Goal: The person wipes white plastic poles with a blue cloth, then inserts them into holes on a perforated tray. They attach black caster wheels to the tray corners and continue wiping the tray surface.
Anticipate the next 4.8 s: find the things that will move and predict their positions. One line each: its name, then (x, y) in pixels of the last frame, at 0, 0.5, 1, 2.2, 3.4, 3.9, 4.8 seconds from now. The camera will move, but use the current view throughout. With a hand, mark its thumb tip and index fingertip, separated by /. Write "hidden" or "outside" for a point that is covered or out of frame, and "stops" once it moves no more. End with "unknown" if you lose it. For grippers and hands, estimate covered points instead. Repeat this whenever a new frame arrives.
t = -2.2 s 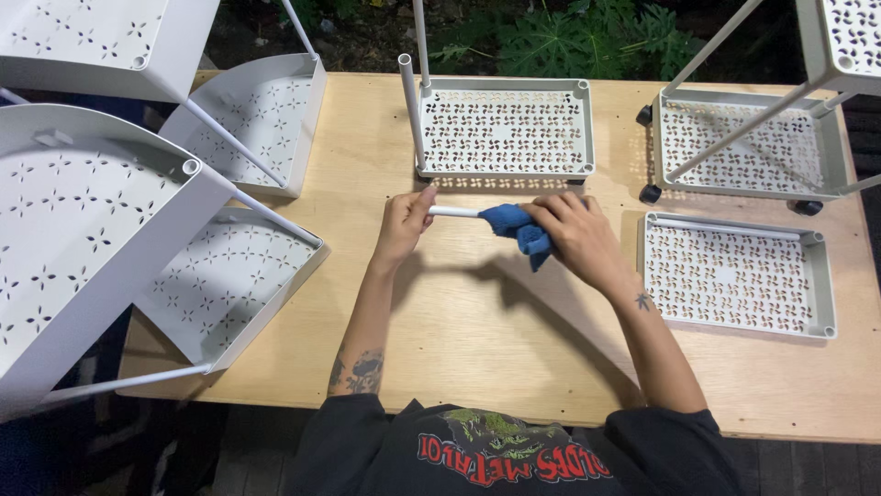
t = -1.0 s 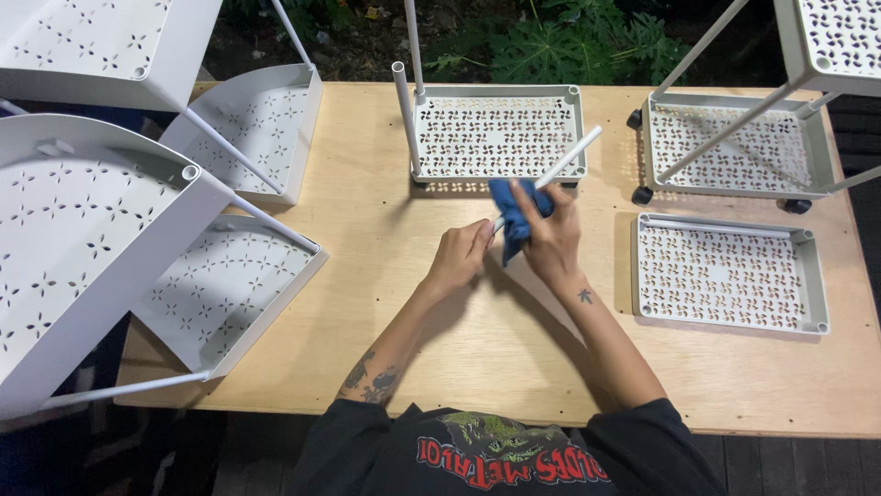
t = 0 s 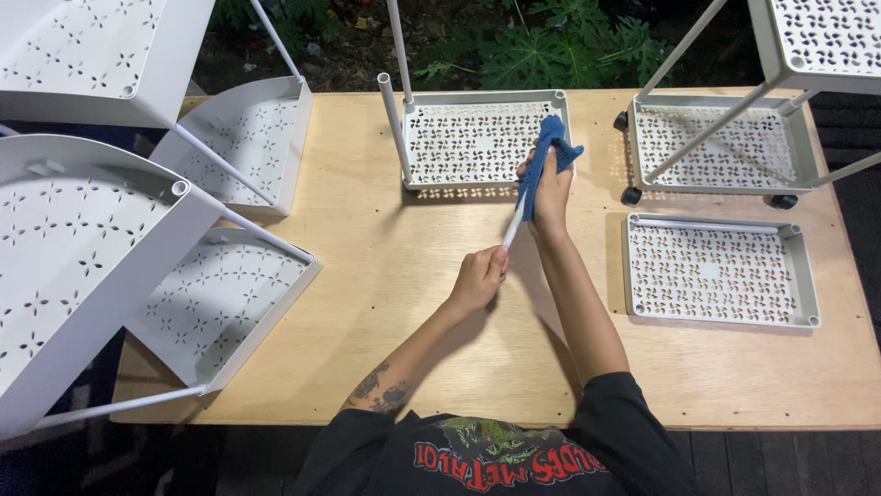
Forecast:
blue cloth: (546, 158) (546, 159) (495, 172) (571, 103) (496, 190) (476, 224) (538, 240)
white plastic pole: (527, 193) (529, 194) (495, 158) (541, 174) (493, 168) (460, 195) (455, 202)
left hand: (504, 247)/(500, 275) (512, 249)/(512, 278) (483, 212)/(494, 239) (520, 250)/(515, 279) (490, 247)/(494, 252) (441, 155)/(441, 156) (384, 179)/(391, 180)
right hand: (550, 147)/(533, 154) (557, 144)/(529, 152) (487, 169)/(477, 173) (585, 87)/(560, 90) (490, 179)/(487, 179) (469, 217)/(479, 208) (539, 234)/(528, 225)

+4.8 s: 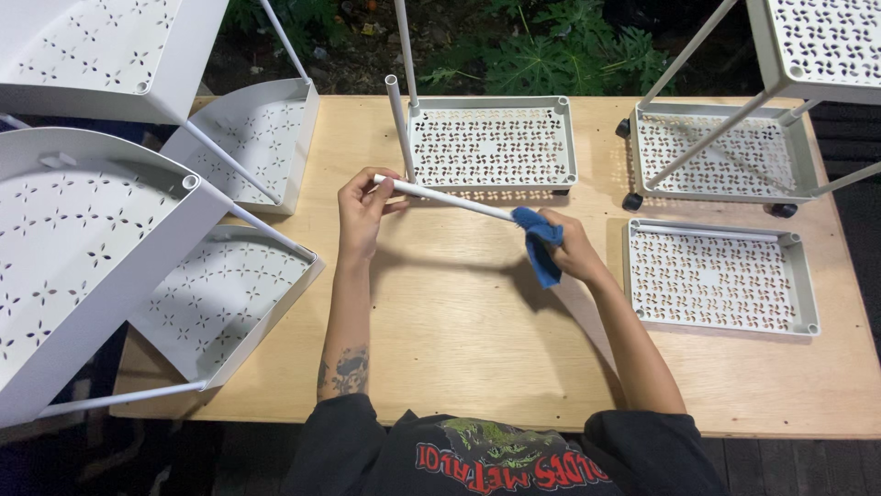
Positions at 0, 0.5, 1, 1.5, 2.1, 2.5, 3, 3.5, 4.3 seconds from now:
blue cloth: (541, 241) (578, 172) (503, 201) (514, 165) (493, 219) (477, 240) (503, 249) (521, 232) (512, 237)
white plastic pole: (460, 203) (535, 215) (510, 177) (512, 193) (488, 182) (458, 218) (435, 217) (409, 196) (694, 235)
left hand: (390, 178)/(397, 179) (495, 253)/(503, 259) (491, 252)/(501, 245) (513, 257)/(517, 267) (458, 205)/(465, 207) (420, 184)/(420, 182) (372, 183)/(379, 187) (340, 178)/(349, 184) (615, 221)/(615, 215)
right hand: (543, 235)/(531, 227) (587, 158)/(576, 148) (503, 187)/(498, 193) (510, 146)/(497, 164) (488, 211)/(493, 202) (473, 241)/(476, 226) (497, 247)/(495, 236) (527, 236)/(517, 211) (755, 255)/(755, 248)

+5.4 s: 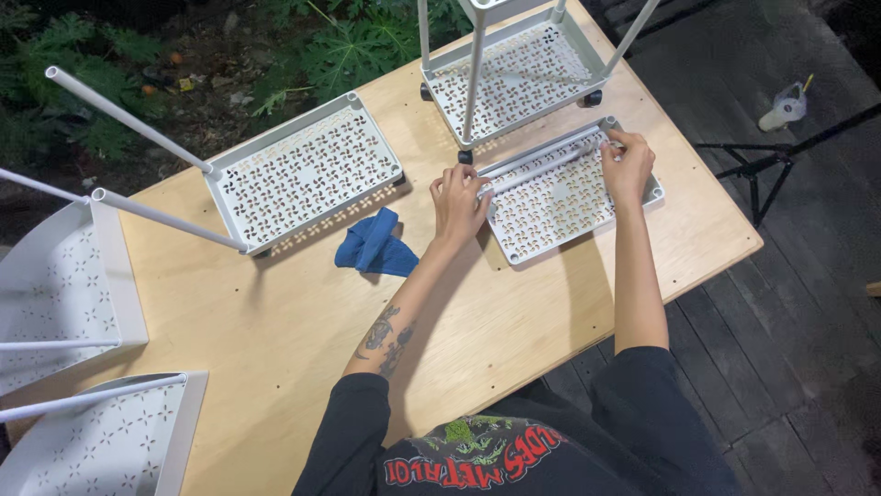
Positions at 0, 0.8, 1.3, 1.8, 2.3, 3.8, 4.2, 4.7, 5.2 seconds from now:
white plastic pole: (548, 165) (501, 198) stops
white plastic pole: (171, 220) (169, 222) (182, 215) (192, 218) (186, 221) (179, 206) (189, 229) (182, 212) (239, 223)
left hand: (491, 195)/(487, 183) (219, 246)/(200, 239) (204, 234)/(226, 242) (199, 240)/(232, 251) (204, 229)/(225, 231) (202, 229)/(222, 243) (195, 235)/(221, 240) (191, 224)/(224, 204) (263, 236)/(266, 217)
right hand: (603, 144)/(609, 131) (325, 238)/(304, 194) (322, 229)/(313, 201) (328, 233)/(320, 205) (329, 233)/(320, 204) (329, 235)/(321, 206) (329, 234)/(322, 205) (327, 241)/(321, 206) (356, 277)/(364, 247)

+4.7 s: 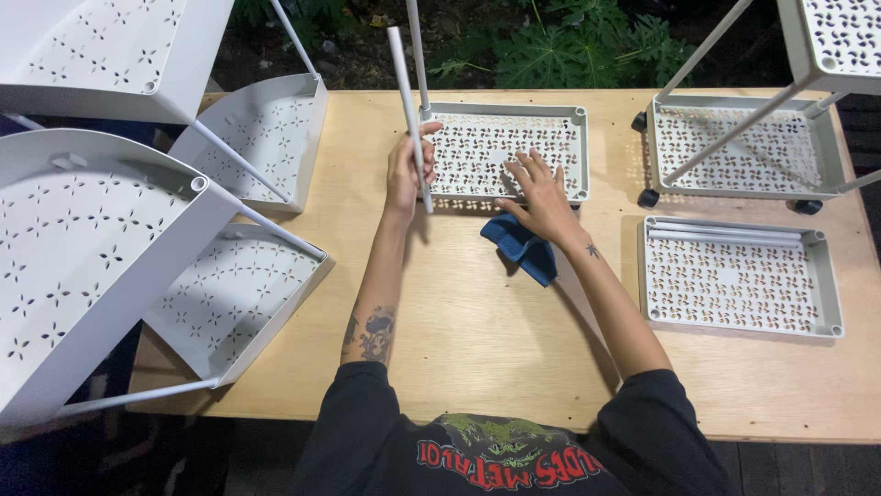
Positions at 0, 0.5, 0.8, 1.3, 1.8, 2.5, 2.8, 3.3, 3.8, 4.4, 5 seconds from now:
blue cloth: (519, 247) (510, 226) (559, 226) (512, 212) (533, 215) (598, 199) (617, 141) (583, 152) (524, 177) (533, 175) (609, 126)
white plastic pole: (412, 121) (453, 151) (448, 169) (477, 194) (493, 201) (506, 196) (520, 167) (549, 174) (547, 120) (558, 130) (570, 180)
left hand: (411, 134)/(441, 130) (462, 172)/(471, 157) (467, 179)/(468, 175) (471, 181)/(478, 177) (430, 169)/(435, 172) (445, 178)/(436, 193) (447, 179)/(452, 203) (484, 193)/(488, 220) (504, 192)/(507, 211) (515, 195)/(520, 207) (525, 227)/(518, 250)
right hand: (498, 202)/(508, 169) (505, 246)/(527, 223) (555, 227)/(561, 207) (509, 228)/(522, 209) (529, 228)/(547, 218) (587, 182)/(587, 182) (611, 152)/(626, 133) (576, 161)/(570, 141) (523, 189)/(521, 167) (540, 156)/(530, 163) (635, 98)/(610, 108)

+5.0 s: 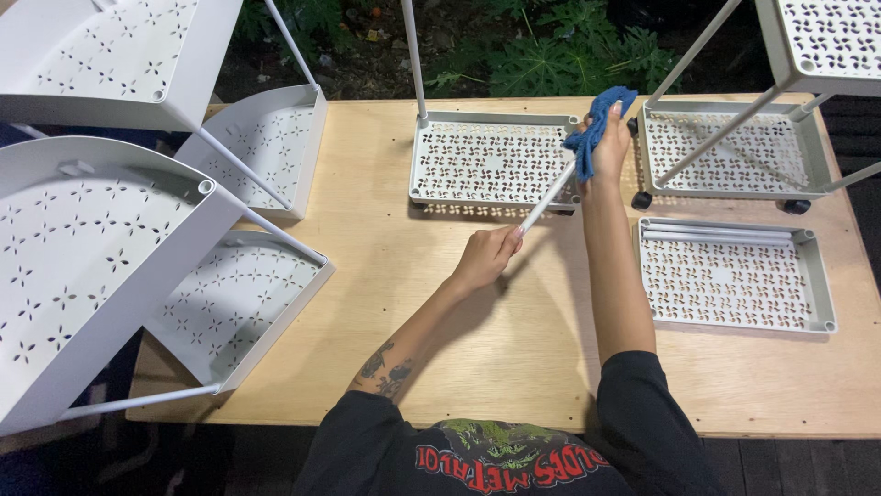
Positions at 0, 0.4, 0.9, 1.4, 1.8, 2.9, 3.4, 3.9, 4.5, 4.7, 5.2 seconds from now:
blue cloth: (597, 128) (599, 138) (530, 162) (539, 150) (508, 185) (574, 197) (495, 173) (545, 153) (509, 164) (490, 176) (512, 164)
white plastic pole: (562, 182) (540, 163) (543, 140) (540, 167) (509, 136) (456, 164) (547, 163) (530, 163) stops
left hand: (519, 229)/(513, 252) (494, 224)/(493, 249) (514, 206)/(517, 225) (511, 231)/(514, 255) (493, 210)/(495, 225) (389, 149)/(389, 144) (474, 182)/(473, 182) (465, 182)/(469, 190) (458, 188)/(463, 187) stops
right hand: (622, 101)/(598, 112) (628, 123)/(610, 117) (546, 142)/(529, 153) (554, 125)/(538, 137) (510, 164)/(505, 175) (585, 177)/(567, 184) (490, 194)/(493, 169) (548, 162)/(548, 139) (504, 186)/(502, 155) (487, 200)/(478, 171) (494, 192)/(496, 161)

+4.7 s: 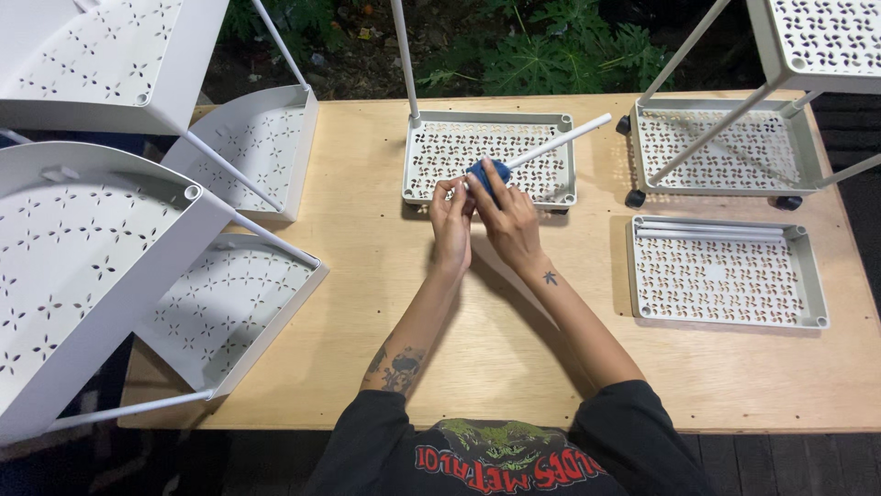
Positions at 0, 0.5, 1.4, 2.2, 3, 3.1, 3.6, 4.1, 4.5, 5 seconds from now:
blue cloth: (487, 175) (509, 163) (546, 171) (507, 217) (517, 228) (537, 198) (534, 152) (540, 153) (556, 141) (538, 147)
white plastic pole: (527, 156) (525, 157) (487, 171) (436, 155) (467, 129) (483, 136) (525, 166) (528, 168) (536, 173) (526, 165)
left hand: (459, 182)/(463, 181) (452, 184)/(461, 184) (418, 168)/(428, 168) (490, 182)/(489, 172) (457, 170)/(467, 155) (462, 176)/(473, 162) (494, 205)/(500, 192) (507, 214)/(508, 196) (510, 213)/(522, 207) (499, 204)/(511, 214)
right hand: (484, 199)/(475, 170) (492, 191)/(493, 160) (543, 173)/(541, 154) (501, 204)/(504, 186) (511, 203)/(510, 191) (533, 182)/(539, 166) (534, 156)/(530, 139) (545, 159)/(538, 139) (553, 152)/(553, 124) (543, 140)/(553, 106)

